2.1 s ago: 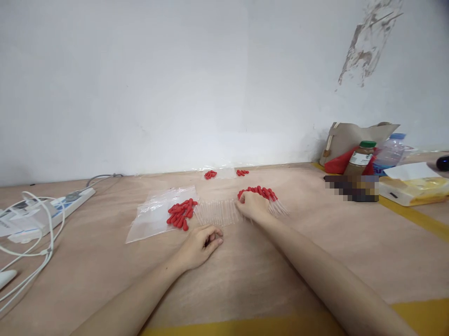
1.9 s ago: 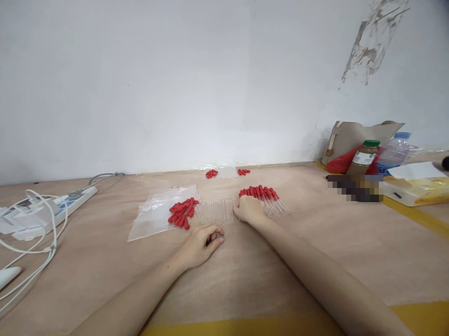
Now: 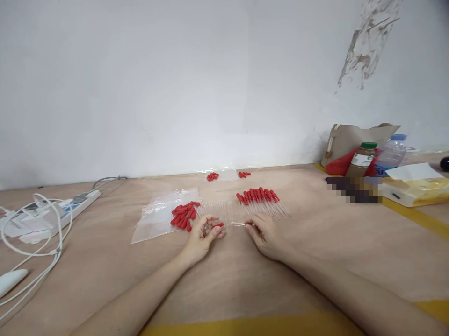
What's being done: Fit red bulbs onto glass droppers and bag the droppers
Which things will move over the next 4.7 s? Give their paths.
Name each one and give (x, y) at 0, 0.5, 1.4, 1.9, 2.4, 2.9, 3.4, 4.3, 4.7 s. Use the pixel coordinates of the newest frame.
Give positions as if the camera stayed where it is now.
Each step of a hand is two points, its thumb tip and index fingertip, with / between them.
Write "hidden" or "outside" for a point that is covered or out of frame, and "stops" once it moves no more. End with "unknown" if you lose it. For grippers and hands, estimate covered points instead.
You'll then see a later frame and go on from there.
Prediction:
red rubber bulb: (219, 225) (223, 228) (222, 232) (222, 239) (223, 236) (240, 197) stops
clear glass dropper tube: (239, 224) (237, 227) (234, 233) (236, 237) (235, 237) (248, 210) (246, 209) hidden hidden
clear glass dropper tube: hidden hidden hidden hidden hidden hidden hidden (235, 210) (254, 214)
left hand: (222, 227)/(219, 223) (226, 230)/(227, 228) (226, 234)/(228, 234) (229, 242)/(230, 245) (228, 238)/(232, 235) (225, 241)/(228, 241) (225, 242)/(228, 242) (220, 237)/(221, 238) (198, 202)/(199, 200)
right hand: (249, 226)/(245, 229) (244, 230)/(241, 231) (243, 236)/(240, 240) (245, 235)/(241, 239) (243, 237)/(241, 241) (251, 201)/(253, 209) (244, 202)/(251, 208) (236, 204)/(239, 208) (263, 221)/(256, 214)

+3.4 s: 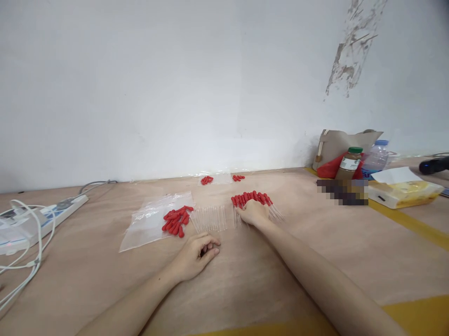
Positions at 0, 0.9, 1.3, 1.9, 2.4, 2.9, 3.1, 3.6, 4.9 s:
red rubber bulb: hidden hidden (184, 201) (193, 195) (214, 232) (214, 232) (213, 233) (214, 244) (232, 203)
clear glass dropper tube: hidden (228, 214) (247, 218) (248, 221) (230, 227) (226, 232) (224, 235) (226, 241) (235, 216)
left hand: (217, 249)/(221, 248) (213, 243)/(214, 244) (191, 206)/(192, 205) (196, 196)/(197, 197) (216, 233)/(210, 231) (219, 237)/(221, 234) (217, 237)/(220, 238) (219, 245)/(223, 245) (216, 255)/(219, 256)
right hand: (238, 206)/(245, 212) (230, 208)/(233, 212) (256, 226)/(250, 219) (257, 227)/(253, 229) (236, 231)/(234, 232) (234, 236)/(231, 239) (233, 237)/(229, 240) (233, 239)/(228, 244) (232, 207)/(236, 214)

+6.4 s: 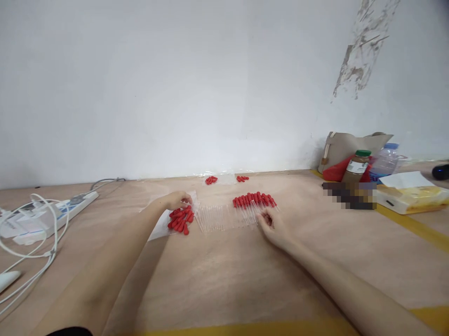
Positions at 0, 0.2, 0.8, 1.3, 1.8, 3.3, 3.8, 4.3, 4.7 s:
red rubber bulb: (185, 203) (184, 202) (215, 231) (219, 234) (219, 243) (219, 247) (217, 243) (236, 203) (236, 203)
clear glass dropper tube: (257, 210) (251, 216) (241, 224) (233, 235) (233, 240) (233, 246) (231, 245) (240, 216) (240, 218)
left hand: (188, 206)/(191, 205) (188, 207)/(189, 207) (221, 233)/(217, 227) (223, 237)/(225, 233) (226, 245)/(228, 246) (222, 248)/(224, 250) (223, 248)/(224, 237) (218, 246)/(220, 230) (218, 246)/(221, 233)
right hand: (258, 215)/(262, 221) (255, 221)/(258, 227) (248, 229)/(244, 229) (241, 238)/(238, 240) (242, 239)/(239, 243) (243, 244)/(245, 250) (238, 246)/(243, 250) (244, 207)/(245, 215) (245, 206)/(249, 212)

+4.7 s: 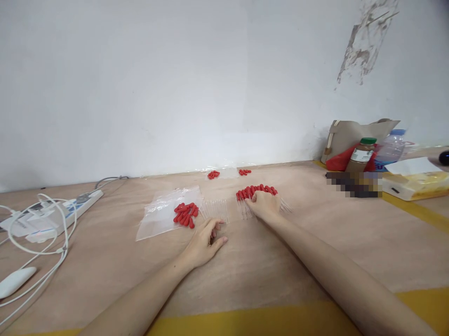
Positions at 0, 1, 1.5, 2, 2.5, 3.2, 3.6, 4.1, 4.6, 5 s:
red rubber bulb: hidden (189, 221) (205, 222) (228, 235) (227, 226) (227, 235) (229, 239) (229, 241) (230, 232) (237, 198)
clear glass dropper tube: hidden (248, 207) (250, 209) (245, 220) (240, 227) (239, 233) (239, 235) (239, 240) (236, 234) (244, 213)
left hand: (224, 238)/(226, 225) (196, 225)/(194, 225) (201, 225)/(203, 225) (230, 236)/(232, 237) (230, 229)/(228, 229) (231, 236)/(234, 237) (232, 239)/(235, 240) (233, 242)/(237, 243) (227, 233)/(234, 228) (225, 239)/(224, 238)
right hand: (248, 199)/(253, 204) (252, 208)/(252, 208) (261, 214)/(254, 214) (255, 223)/(250, 225) (248, 230)/(244, 231) (248, 231)/(243, 235) (248, 234)/(245, 238) (244, 239)/(247, 247) (243, 238)/(244, 245) (242, 209)/(246, 216)

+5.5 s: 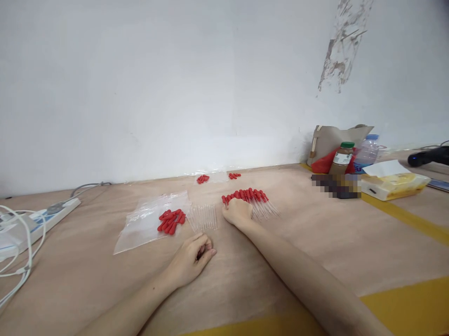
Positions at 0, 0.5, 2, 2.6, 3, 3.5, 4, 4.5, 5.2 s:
red rubber bulb: hidden hidden (164, 216) (195, 215) (216, 233) (217, 241) (217, 247) (221, 234) (227, 201)
clear glass dropper tube: hidden hidden (237, 211) (242, 211) (230, 230) (229, 238) (230, 243) (235, 235) (230, 214)
left hand: (213, 249)/(210, 255) (213, 250)/(211, 254) (171, 212)/(167, 212) (194, 216)/(196, 210) (219, 236)/(221, 234) (220, 241)/(225, 241) (223, 248)/(226, 248) (217, 239)/(220, 228) (219, 255)/(219, 256)
right hand: (226, 206)/(230, 208) (223, 206)/(230, 209) (237, 214)/(239, 219) (249, 215)/(243, 211) (240, 232)/(234, 233) (237, 235)/(230, 237) (236, 239)/(235, 244) (241, 235)/(242, 239) (230, 205)/(234, 211)

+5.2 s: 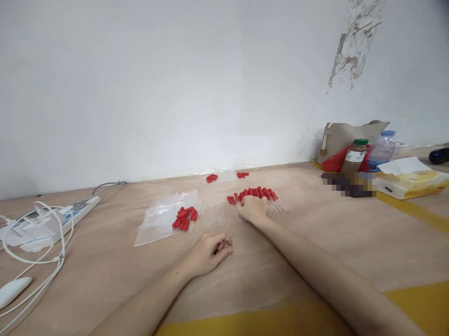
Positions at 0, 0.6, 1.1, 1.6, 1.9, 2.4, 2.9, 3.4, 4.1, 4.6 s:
red rubber bulb: hidden hidden (181, 215) (176, 215) (172, 210) (230, 229) (227, 230) (228, 241) (229, 246) hidden
clear glass dropper tube: hidden (226, 216) (223, 214) (249, 207) (252, 213) (243, 224) (241, 229) (241, 237) (241, 243) hidden
left hand: (231, 248)/(231, 249) (231, 248)/(231, 249) (191, 211)/(189, 212) (185, 213)/(181, 216) (182, 211)/(181, 205) (230, 233)/(233, 230) (231, 234)/(233, 232) (234, 240)/(236, 244) (236, 244)/(238, 248) (228, 241)/(231, 241)
right hand: (240, 202)/(243, 208) (228, 210)/(232, 214) (227, 212)/(229, 215) (258, 215)/(252, 209) (260, 217)/(256, 218) (252, 228)/(247, 230) (248, 233)/(246, 238) (249, 234)/(247, 240) (245, 240)/(250, 250) unknown

